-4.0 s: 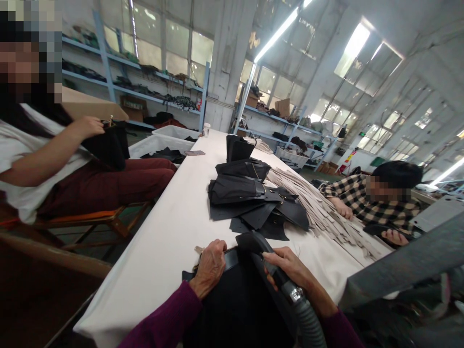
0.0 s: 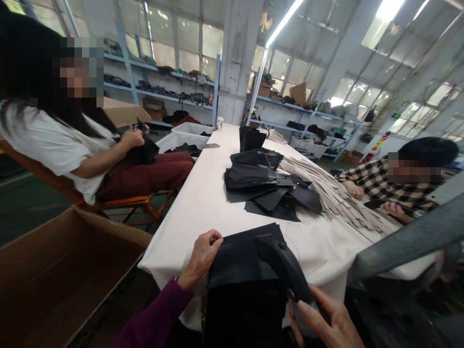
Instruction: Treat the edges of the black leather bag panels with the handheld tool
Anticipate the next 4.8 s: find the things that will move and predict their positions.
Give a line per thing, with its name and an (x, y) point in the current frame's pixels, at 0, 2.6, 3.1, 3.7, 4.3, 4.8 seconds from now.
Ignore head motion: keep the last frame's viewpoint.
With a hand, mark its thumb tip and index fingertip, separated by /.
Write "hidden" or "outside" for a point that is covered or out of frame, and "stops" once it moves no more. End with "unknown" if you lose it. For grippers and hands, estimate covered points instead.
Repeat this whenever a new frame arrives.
black handheld tool with hose: hidden hidden (273, 257) (262, 261) (238, 236) (220, 226)
black leather bag panel with gold zipper: (245, 280) (236, 221) (233, 221) (236, 220) (236, 219) (244, 217)
left hand: (225, 240)/(224, 244) (211, 249)/(223, 239) (205, 253)/(224, 243) (206, 250)/(223, 243) (201, 213)/(204, 220) (202, 215)/(204, 224)

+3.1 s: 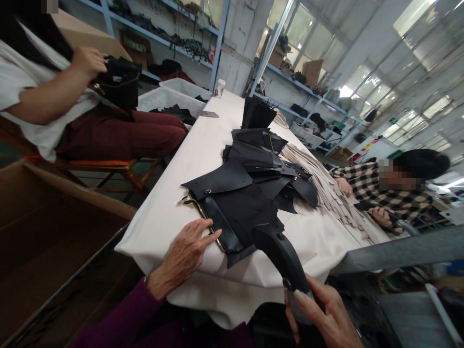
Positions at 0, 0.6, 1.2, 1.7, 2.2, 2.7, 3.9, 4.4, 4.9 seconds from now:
black handheld tool with hose: (283, 259) (268, 260) (247, 234) (226, 220) (230, 228) (234, 206) (256, 227) (230, 217) (233, 223)
black leather bag panel with gold zipper: (233, 208) (236, 208) (237, 206) (248, 207) (244, 205) (230, 211) (239, 220) (235, 210) (238, 209)
left hand: (199, 240)/(221, 231) (200, 238)/(220, 231) (197, 195)/(198, 203) (198, 198)/(199, 207) (196, 198)/(198, 207) (197, 201)/(199, 211) (218, 236)/(219, 226) stops
right hand: (289, 288)/(283, 297) (276, 287)/(265, 281) (250, 247)/(251, 261) (229, 228)/(230, 242) (235, 245)/(237, 258) (235, 218)/(236, 231) (257, 239)/(262, 255) (231, 221)/(238, 233) (235, 232)/(243, 247)

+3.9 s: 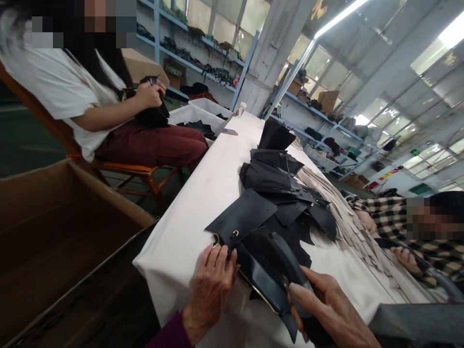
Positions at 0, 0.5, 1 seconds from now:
black handheld tool with hose: (283, 263) (253, 245) (257, 253)
black leather bag panel with gold zipper: (257, 246) (254, 235) (257, 234)
right hand: (287, 279)/(289, 299) (255, 251)/(262, 266) (261, 266)/(266, 284)

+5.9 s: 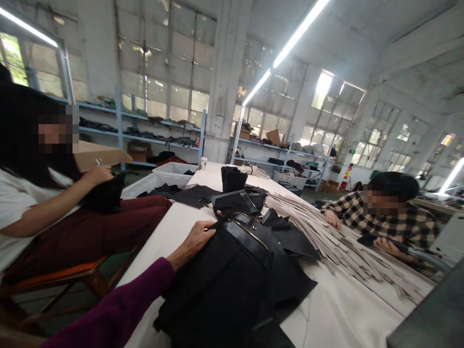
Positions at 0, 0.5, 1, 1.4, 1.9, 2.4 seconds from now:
black leather bag panel with gold zipper: (221, 280) outside outside outside outside outside
left hand: (217, 231)/(221, 229) (191, 292)/(195, 266) outside outside outside outside

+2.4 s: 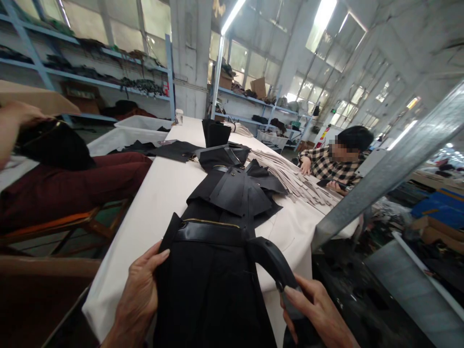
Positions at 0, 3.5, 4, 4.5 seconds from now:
black handheld tool with hose: (276, 265) hidden (250, 229) (241, 231)
black leather bag panel with gold zipper: (209, 285) (181, 237) (181, 239) (177, 238)
left hand: (175, 252)/(173, 236) (208, 243)/(208, 227) stops

